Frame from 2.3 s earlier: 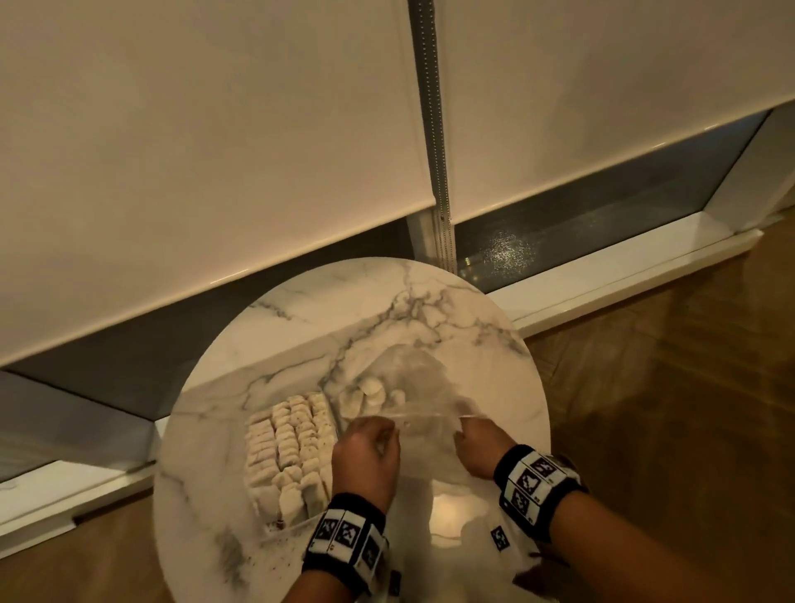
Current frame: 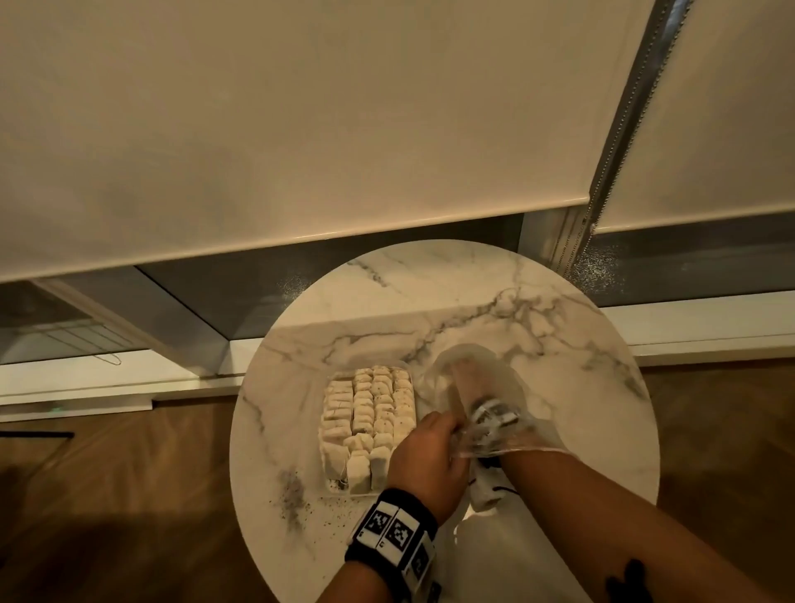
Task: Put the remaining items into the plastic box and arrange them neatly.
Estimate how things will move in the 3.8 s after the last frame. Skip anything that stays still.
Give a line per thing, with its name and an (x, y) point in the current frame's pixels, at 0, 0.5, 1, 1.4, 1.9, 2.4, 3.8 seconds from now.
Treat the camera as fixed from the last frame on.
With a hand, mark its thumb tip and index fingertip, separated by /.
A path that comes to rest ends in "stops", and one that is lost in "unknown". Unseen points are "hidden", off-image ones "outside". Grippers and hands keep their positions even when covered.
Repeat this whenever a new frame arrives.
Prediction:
clear plastic bag: (482, 400) (496, 413) (484, 415) (497, 403) stops
bunch of white tea bags: hidden hidden (537, 408) (568, 387) (518, 390) (429, 412) (430, 408)
white tea bag: hidden hidden hidden (528, 394) (472, 399) (383, 423) (370, 461)
left hand: (469, 443)/(473, 427) (466, 415)/(467, 413) (443, 394)/(461, 376) (498, 410)/(484, 373) (417, 388)/(435, 371) (385, 427)/(398, 419) (367, 456)/(373, 460)

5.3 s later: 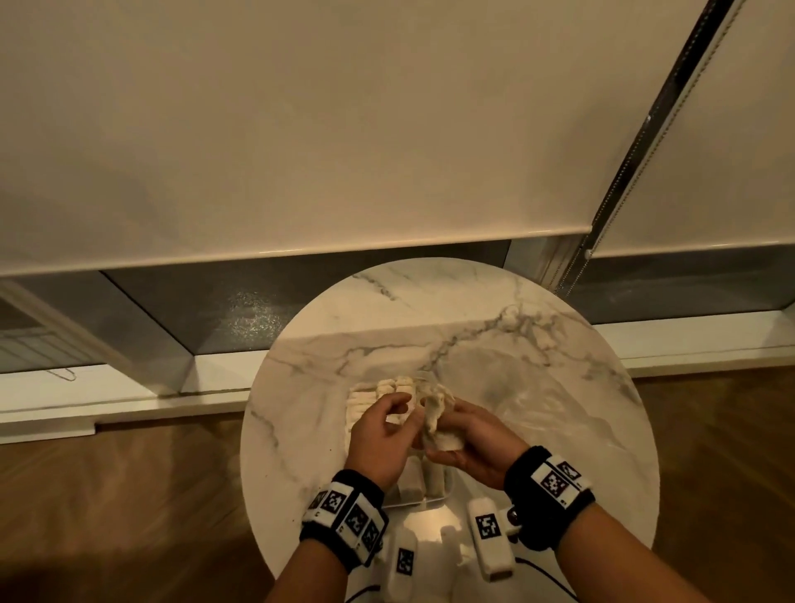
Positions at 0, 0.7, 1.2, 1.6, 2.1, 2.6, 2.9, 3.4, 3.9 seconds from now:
bunch of white tea bags: (436, 416) (440, 444) (450, 448) (456, 451) (461, 451) (446, 482) (445, 487) (464, 466) (475, 455)
white tea bag: hidden (386, 428) (386, 459) (385, 485) (393, 477) hidden hidden hidden hidden
white tea bag: hidden hidden hidden hidden hidden hidden hidden (408, 443) (410, 472)
left hand: (419, 407)/(412, 394) (392, 426)/(387, 413) (378, 452)/(385, 459) (382, 478)/(386, 473) (382, 474)/(389, 467) (419, 444)/(432, 417) (427, 447)/(428, 436) (402, 437)/(403, 439) (410, 471)/(410, 475)
right hand: (431, 426)/(413, 402) (432, 412)/(419, 422) (443, 419)/(433, 427) (448, 420)/(437, 428) (452, 421)/(442, 429) (429, 445)/(418, 462) (422, 456)/(416, 475) (463, 456)/(442, 444) (475, 458)/(455, 430)

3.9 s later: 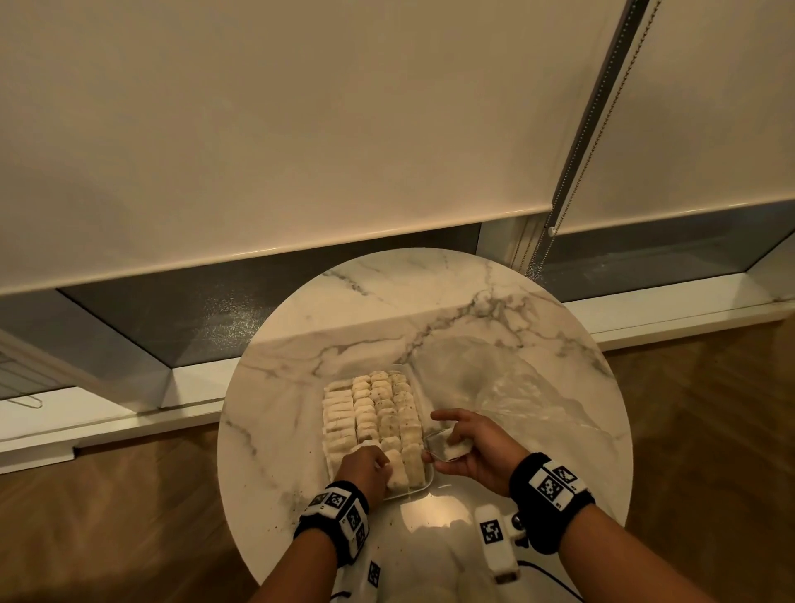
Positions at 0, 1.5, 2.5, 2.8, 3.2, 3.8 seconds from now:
bunch of white tea bags: (450, 444) (412, 429) hidden hidden hidden hidden
white tea bag: (390, 466) (365, 468) hidden hidden hidden hidden
left hand: (390, 466)/(390, 470) (355, 458)/(356, 456) (365, 474)/(356, 454) (363, 477)/(358, 451) (370, 478)/(366, 460) (371, 476)/(374, 487)
right hand: (450, 446)/(430, 421) (410, 431)/(412, 426) (390, 469)/(381, 441) (388, 473)/(383, 465) (379, 488)/(389, 487) (380, 491)/(391, 486)

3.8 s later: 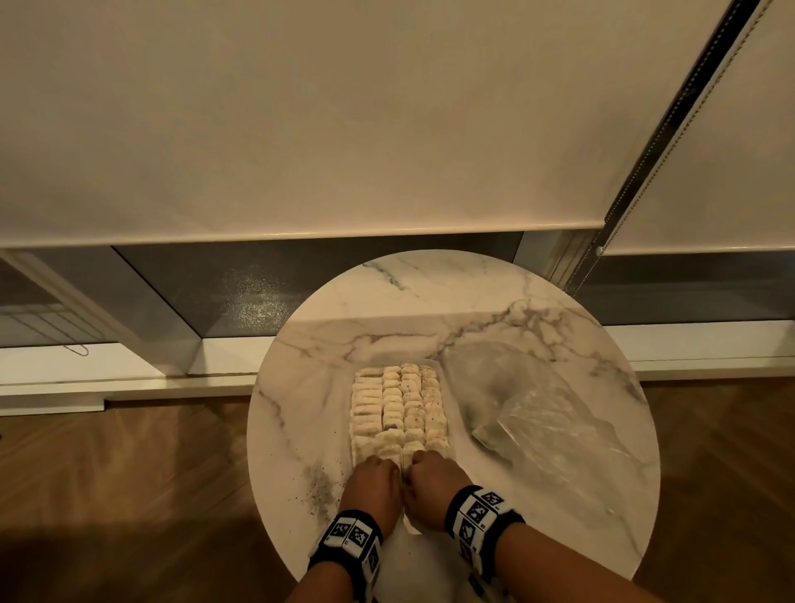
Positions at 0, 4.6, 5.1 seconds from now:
left hand: (394, 463)/(395, 475) (500, 370)/(509, 368) (531, 336)/(498, 313)

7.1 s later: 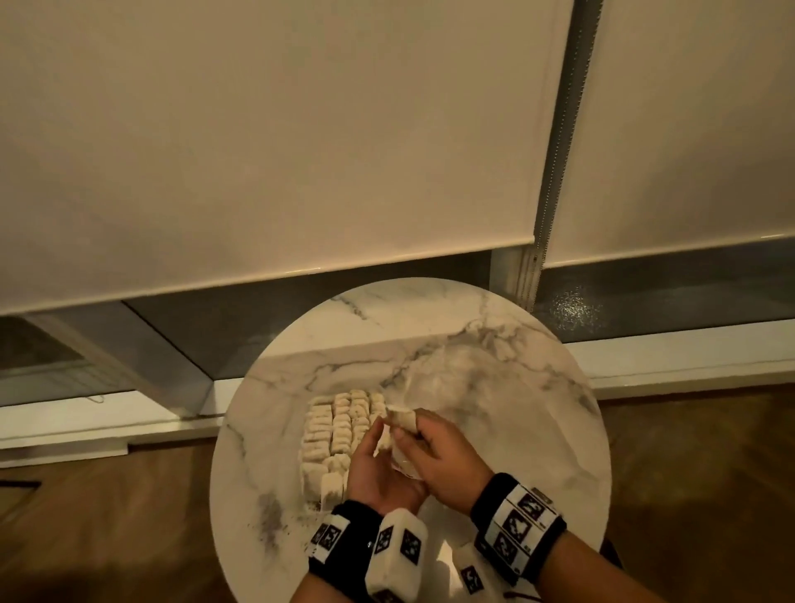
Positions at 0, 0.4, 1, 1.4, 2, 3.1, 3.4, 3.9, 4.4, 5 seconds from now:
bunch of white tea bags: (401, 433) (366, 459) (316, 452) (279, 447) (254, 450) (207, 495) (210, 498) (221, 495) (236, 481) (255, 447)
white tea bag: hidden hidden hidden (282, 449) (235, 446) (292, 487) (291, 490) (294, 485) stops
left hand: (394, 420)/(426, 419) (356, 420)/(391, 424) (302, 427)/(332, 419) (271, 427)/(301, 418) (242, 433)/(270, 423) (214, 472)/(220, 471) (217, 473)/(221, 473) (228, 471)/(231, 471) (232, 459)/(247, 454) (253, 431)/(267, 421)
right hand: (397, 430)/(382, 424) (361, 486)/(346, 429) (324, 440)/(346, 445) (291, 434)/(299, 436) (254, 443)/(266, 449) (301, 480)/(304, 472) (299, 480)/(297, 476) (303, 467)/(302, 463) (295, 450)/(297, 449) (256, 459)/(249, 441)

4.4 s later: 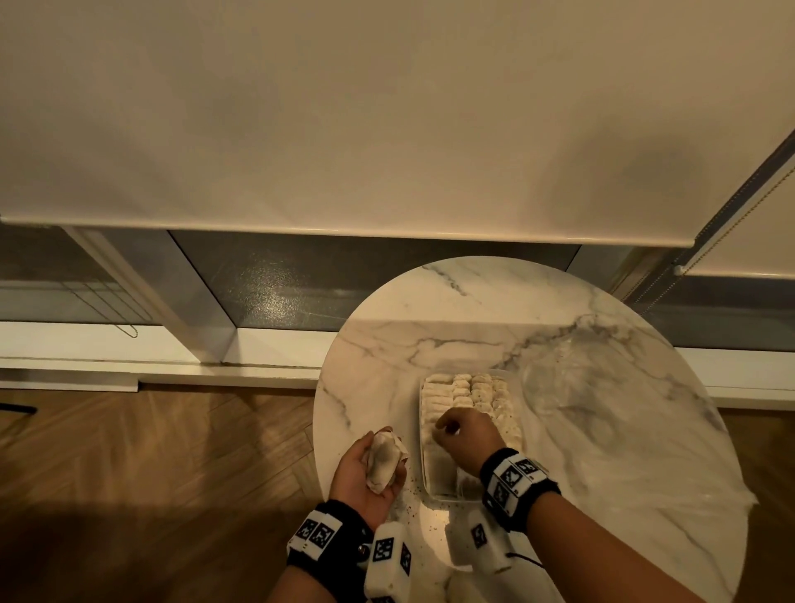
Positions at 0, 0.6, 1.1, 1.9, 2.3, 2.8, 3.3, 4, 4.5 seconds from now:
bunch of white tea bags: (385, 460) (431, 430) (433, 431) (391, 452) (383, 456) (400, 452) (403, 453) (434, 452) (470, 429)
white tea bag: hidden hidden (473, 429) (474, 412) (478, 438) (506, 472) (498, 477) (503, 479) hidden
left hand: (378, 435)/(395, 432) (424, 411)/(444, 403) (432, 423)/(447, 410) (389, 444)/(396, 436) (378, 449)/(385, 440) (397, 444)/(405, 437) (400, 444)/(408, 438) (430, 443)/(439, 432) (473, 418)/(485, 408)
right hand: (436, 432)/(435, 430) (461, 449)/(450, 428) (462, 414)/(464, 417) (465, 405)/(465, 405) (475, 422)/(474, 423) (500, 452)/(498, 453) (495, 463)/(492, 463) (496, 444)/(488, 428) (494, 424)/(504, 427)

